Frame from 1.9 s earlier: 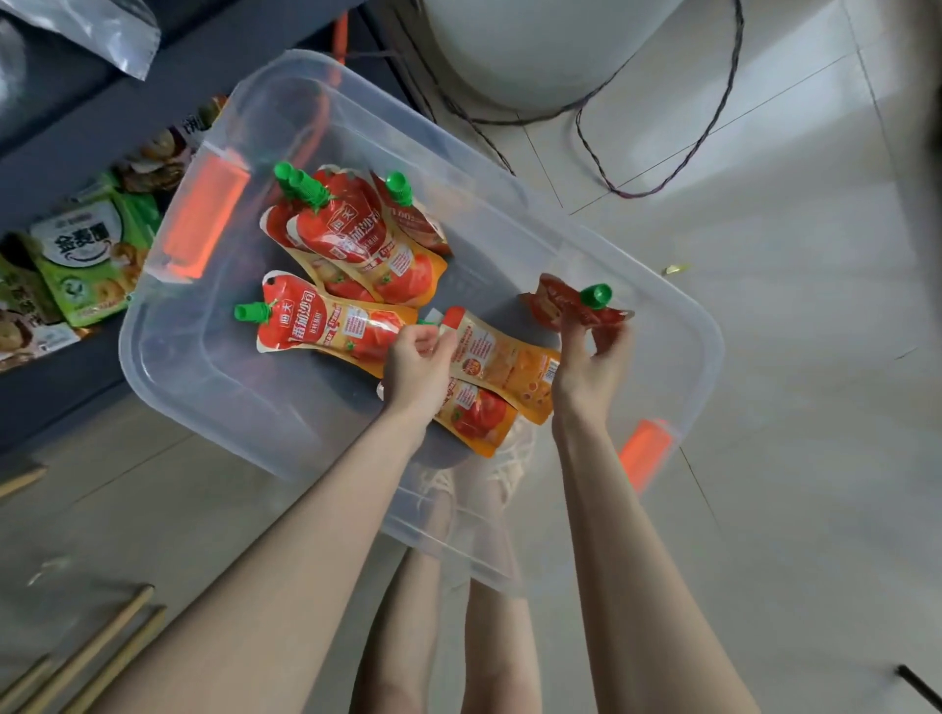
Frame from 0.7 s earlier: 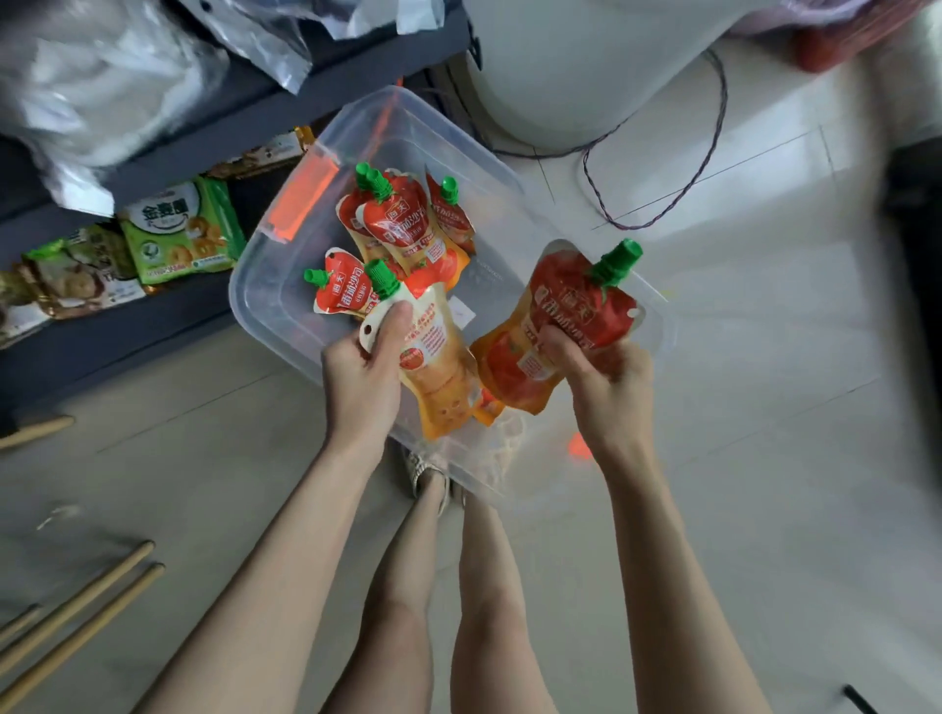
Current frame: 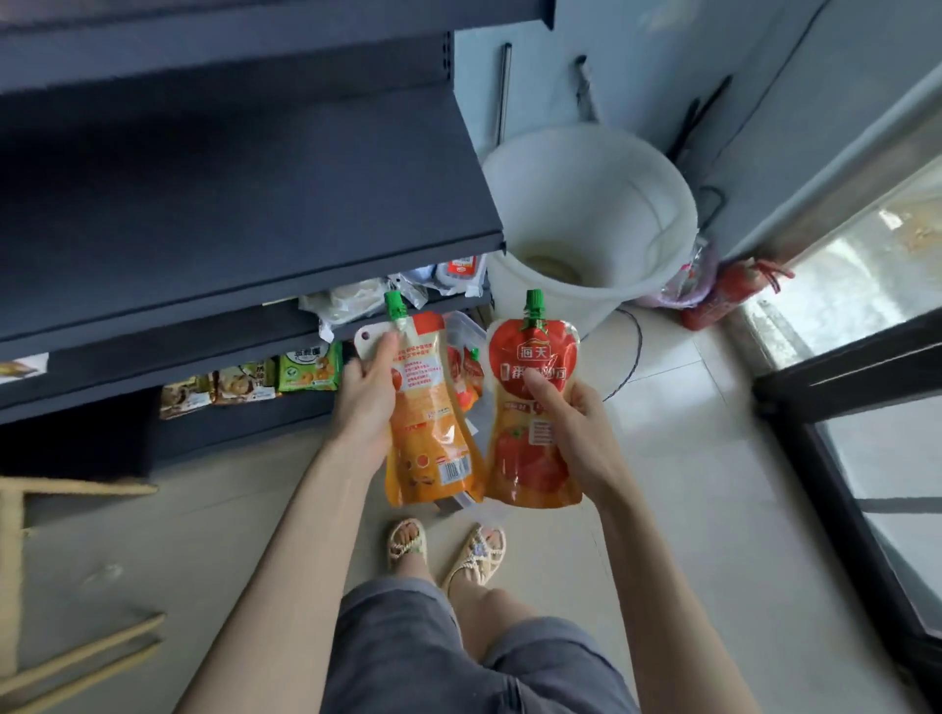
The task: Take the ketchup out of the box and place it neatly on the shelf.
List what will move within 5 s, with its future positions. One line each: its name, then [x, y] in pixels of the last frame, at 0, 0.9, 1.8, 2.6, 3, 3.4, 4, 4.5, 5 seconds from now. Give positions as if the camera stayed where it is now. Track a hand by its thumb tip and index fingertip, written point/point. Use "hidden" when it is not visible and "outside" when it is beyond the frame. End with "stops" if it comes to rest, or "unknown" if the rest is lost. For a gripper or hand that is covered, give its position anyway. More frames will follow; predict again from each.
red ketchup pouch with green cap: [422, 408] outside outside outside outside outside outside outside outside
red ketchup pouch with green cap: [533, 412] outside outside outside outside outside outside outside outside
left hand: [396, 325]/[397, 344] outside outside outside outside outside outside outside outside
right hand: [525, 371]/[513, 384] outside outside outside outside outside outside outside outside

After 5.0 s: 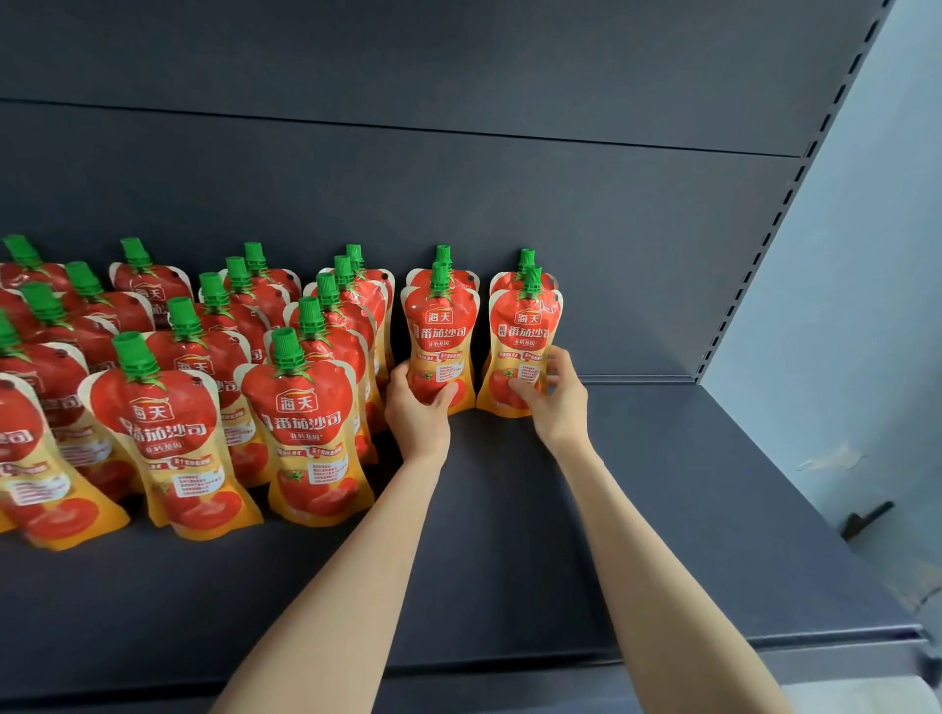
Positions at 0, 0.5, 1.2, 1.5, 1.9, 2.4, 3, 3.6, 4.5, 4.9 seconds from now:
red ketchup pouch with green cap: [440, 345] [439, 344] [439, 313] stops
red ketchup pouch with green cap: [520, 347] [521, 345] [520, 319] stops
left hand: [455, 379]/[417, 359] [459, 379]/[418, 361] [549, 512]/[549, 490] outside outside outside outside outside outside outside
right hand: [511, 374]/[532, 352] [515, 370]/[535, 351] [643, 517]/[640, 495] outside outside outside outside outside outside outside

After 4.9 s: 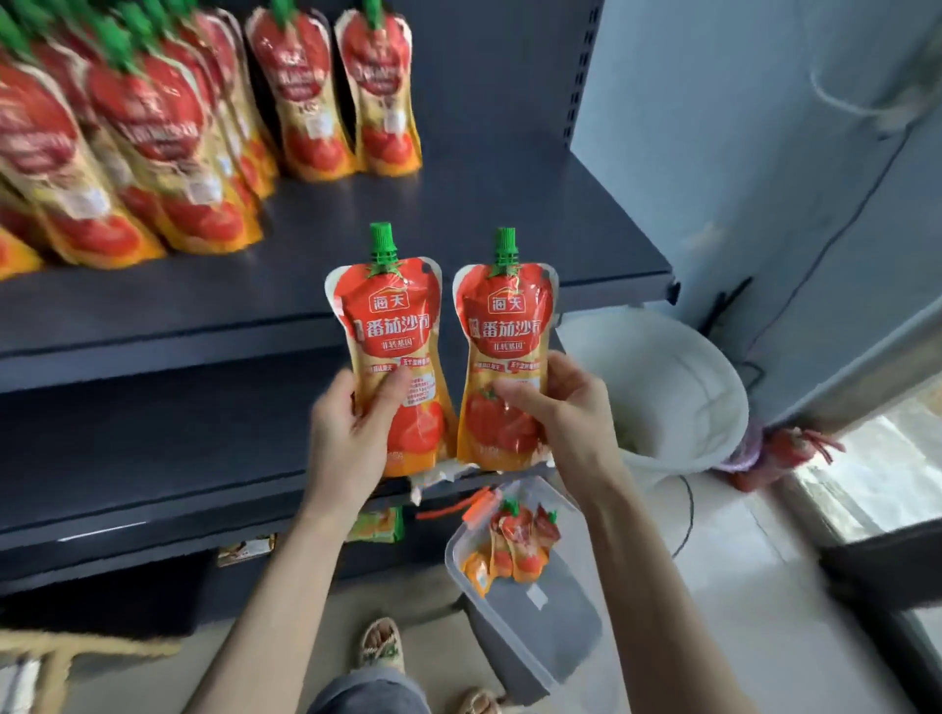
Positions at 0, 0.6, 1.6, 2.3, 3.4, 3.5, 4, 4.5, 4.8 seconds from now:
red ketchup pouch with green cap: [397, 365] [288, 122] [301, 109] [302, 108] [265, 50] stops
red ketchup pouch with green cap: [505, 365] [389, 145] [395, 125] [388, 118] [384, 99] stops
left hand: [405, 368]/[405, 371] [303, 128]/[289, 117] [318, 142]/[283, 122] [312, 146]/[292, 128] [368, 172]/[364, 151] [411, 193]/[414, 177] [595, 428]/[602, 420] [558, 523]/[563, 519] [528, 541]/[527, 538]
right hand: [495, 384]/[504, 367] [376, 151]/[384, 140] [382, 130]/[389, 108] [378, 143]/[394, 117] [460, 171]/[463, 167] [503, 201]/[501, 197] [668, 450]/[664, 445] [606, 549]/[601, 545] [570, 563]/[566, 563]

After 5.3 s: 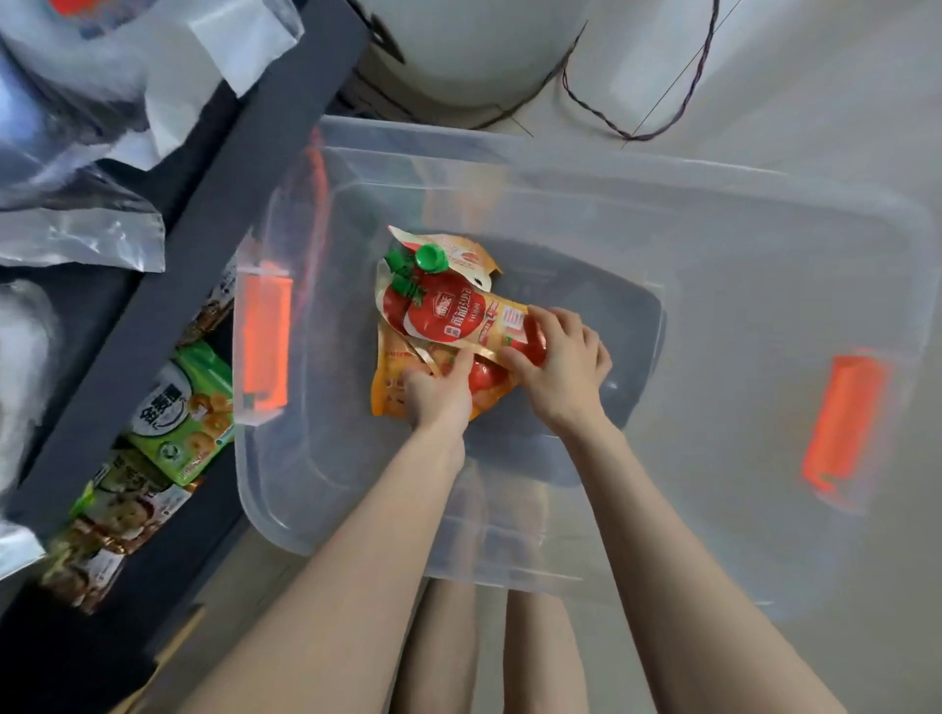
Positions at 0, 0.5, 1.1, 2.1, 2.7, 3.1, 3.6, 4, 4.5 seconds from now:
red ketchup pouch with green cap: [449, 358] [456, 378] hidden hidden hidden hidden hidden hidden hidden
red ketchup pouch with green cap: [478, 319] [510, 372] hidden hidden hidden hidden hidden hidden hidden
left hand: [466, 341]/[442, 358] [467, 369]/[461, 372] unknown
right hand: [504, 343]/[527, 307] [505, 397]/[539, 367] unknown

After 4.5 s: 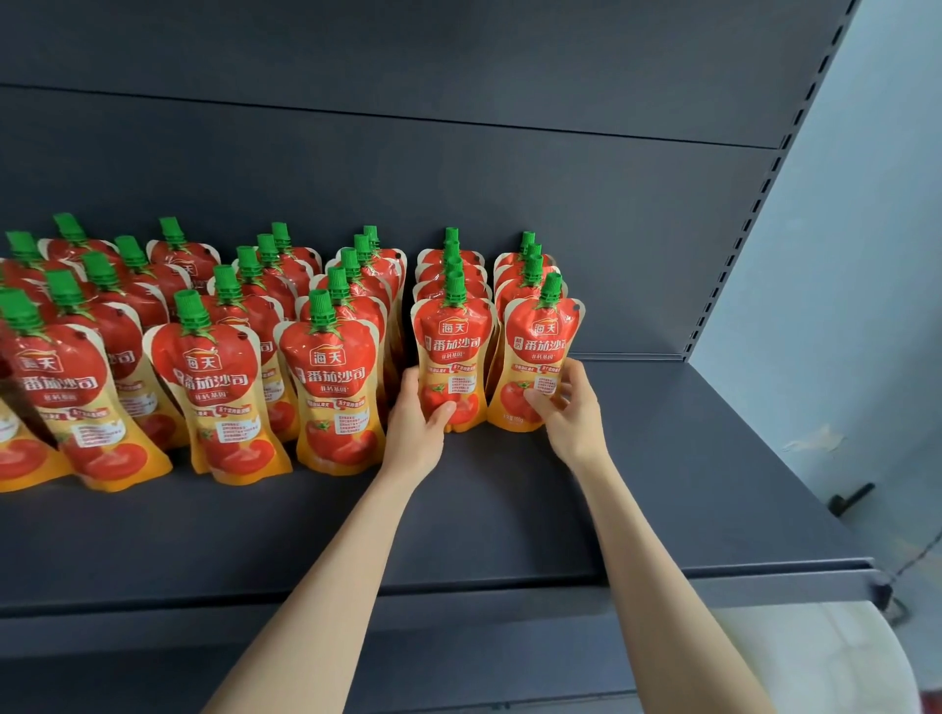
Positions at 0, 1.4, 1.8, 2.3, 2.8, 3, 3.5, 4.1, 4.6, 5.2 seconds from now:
red ketchup pouch with green cap: [533, 362] [532, 343] stops
left hand: [454, 396]/[431, 363] [544, 473]/[542, 446] outside outside outside outside outside outside outside outside
right hand: [528, 383]/[543, 360] [649, 495]/[656, 475] outside outside outside outside outside outside outside outside

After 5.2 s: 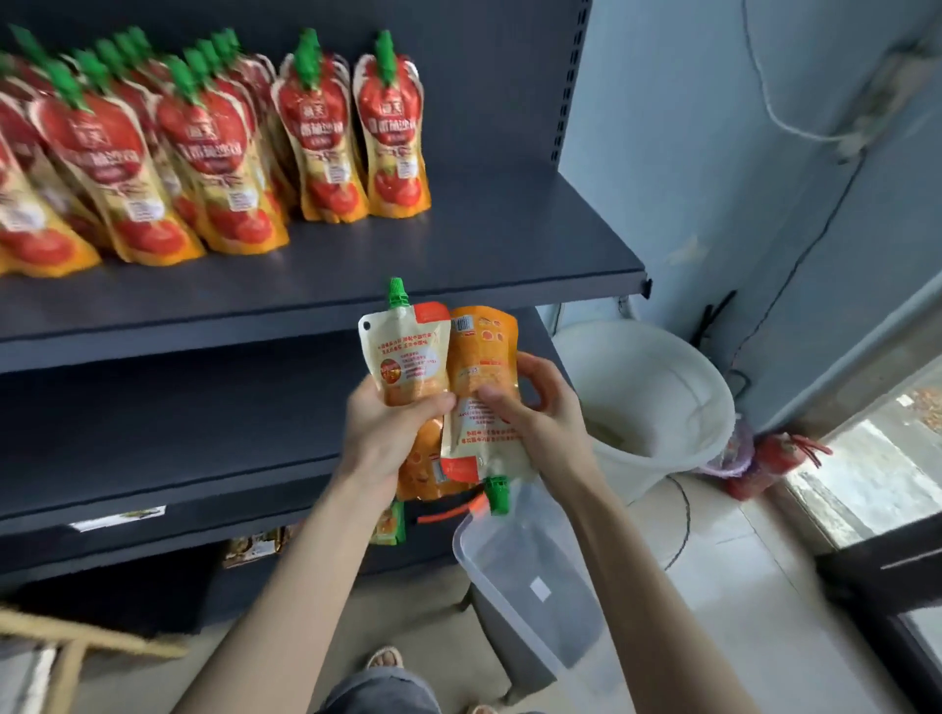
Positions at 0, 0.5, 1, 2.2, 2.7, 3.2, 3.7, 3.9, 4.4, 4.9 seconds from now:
red ketchup pouch with green cap: [417, 397] [280, 250] [244, 228] [282, 211] [320, 228] [318, 198] [321, 199] [321, 192] [321, 178] [322, 171]
red ketchup pouch with green cap: [484, 393] [341, 313] [405, 204] [381, 201] [379, 212] [402, 192] [414, 192] [406, 185] [403, 177] [405, 171]
left hand: [457, 401]/[432, 369] [305, 286]/[301, 241] [225, 170]/[228, 169] [261, 155]/[262, 154] [302, 170]/[321, 180] [310, 142]/[313, 149] [342, 212]/[317, 183] [341, 205]/[313, 178] [337, 199]/[303, 178] [336, 192]/[303, 170]
right hand: [479, 384]/[502, 354] [357, 264]/[375, 195] [444, 189]/[443, 195] [370, 169]/[354, 174] [371, 169]/[342, 204] [373, 176]/[406, 170] [388, 212]/[411, 185] [382, 204]/[406, 179] [379, 206]/[405, 183] [381, 197]/[410, 171]

